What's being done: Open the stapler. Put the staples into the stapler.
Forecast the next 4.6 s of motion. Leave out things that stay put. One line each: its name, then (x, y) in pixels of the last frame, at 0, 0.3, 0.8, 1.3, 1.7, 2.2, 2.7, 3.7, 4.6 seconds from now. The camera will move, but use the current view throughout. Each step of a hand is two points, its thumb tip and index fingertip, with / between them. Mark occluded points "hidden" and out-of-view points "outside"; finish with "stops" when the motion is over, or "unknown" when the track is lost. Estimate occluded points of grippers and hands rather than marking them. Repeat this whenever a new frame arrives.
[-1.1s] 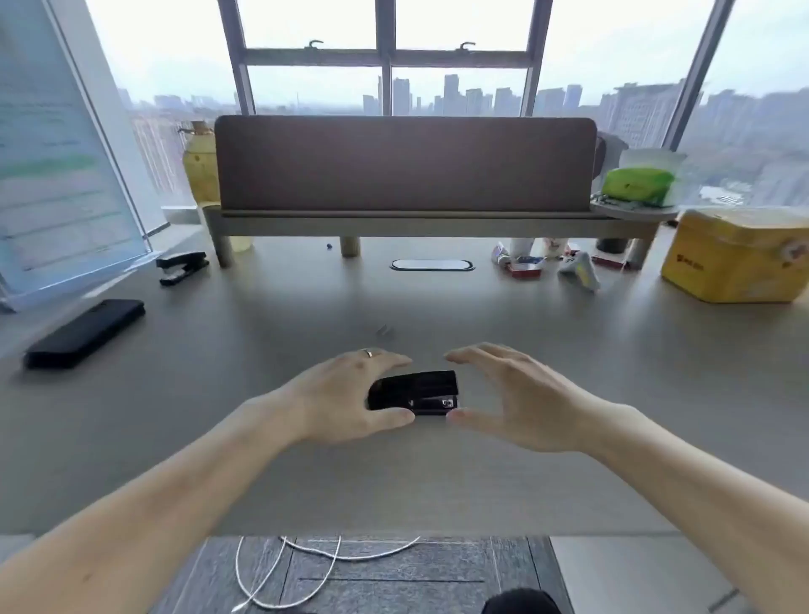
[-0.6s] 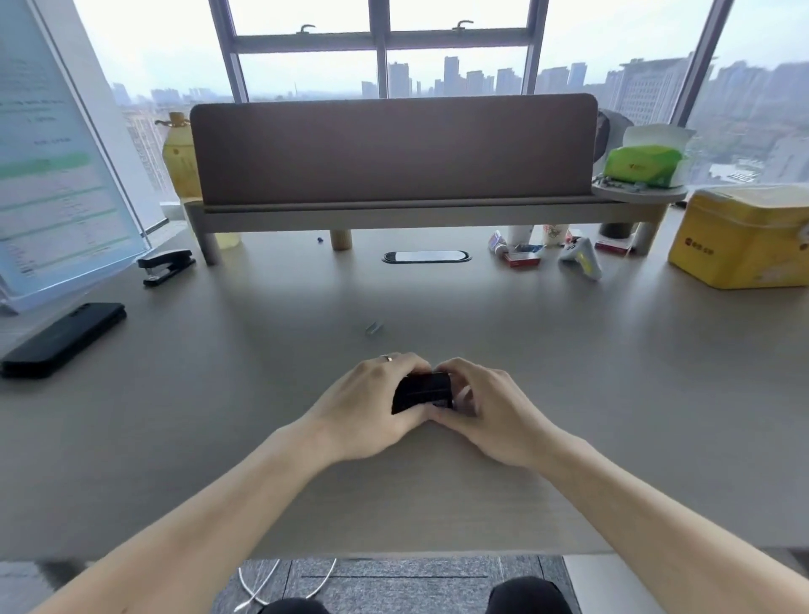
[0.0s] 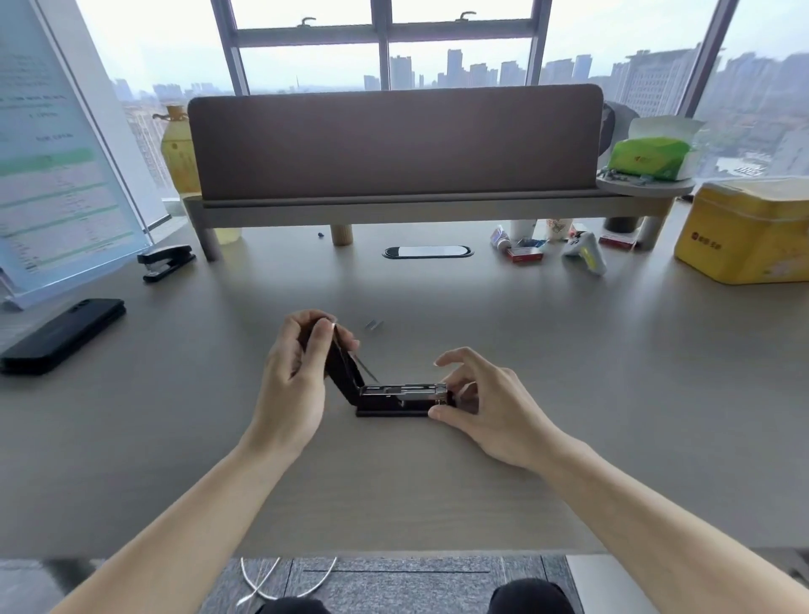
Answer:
strip of staples: (374, 325) (374, 325) (374, 325) (374, 325) (392, 332) (417, 342) (414, 345) (419, 385) hidden
left hand: (322, 326)/(335, 331) (268, 362)/(293, 367) (339, 408)/(340, 384) (360, 325)/(353, 323) (377, 324)/(370, 313) (415, 346)/(417, 330) (421, 350)/(418, 338) (407, 390)/(409, 386) (407, 398)/(404, 390)
right hand: (429, 411)/(436, 368) (429, 411)/(436, 371) (429, 410)/(435, 370) (470, 347)/(458, 345) (447, 360)/(449, 346) (438, 328)/(436, 338) (422, 343)/(426, 350) (442, 397)/(445, 391) (443, 398)/(445, 393)

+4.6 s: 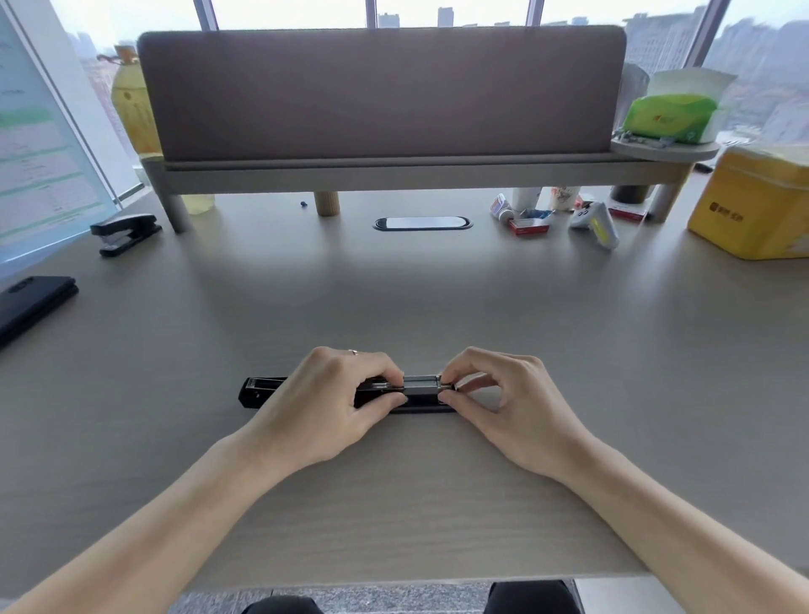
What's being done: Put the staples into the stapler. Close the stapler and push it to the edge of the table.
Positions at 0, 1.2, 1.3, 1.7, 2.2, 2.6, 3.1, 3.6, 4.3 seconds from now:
black stapler: (404, 396) (398, 382) (403, 381) (421, 382) (427, 385) (416, 384) (393, 337) (376, 256) (376, 231)
left hand: (406, 394)/(402, 384) (409, 377)/(406, 340) (422, 384)/(422, 358) (439, 326)/(395, 372) (443, 330)/(393, 384) (426, 357)/(398, 357) (371, 356)/(348, 339) (365, 270)/(349, 264) (370, 242)/(354, 236)
right hand: (447, 393)/(449, 387) (439, 394)/(448, 349) (441, 393)/(450, 344) (441, 393)/(447, 330) (434, 408)/(445, 320) (432, 408)/(445, 324) (436, 402)/(444, 329) (421, 355)/(428, 298) (423, 358)/(427, 295)

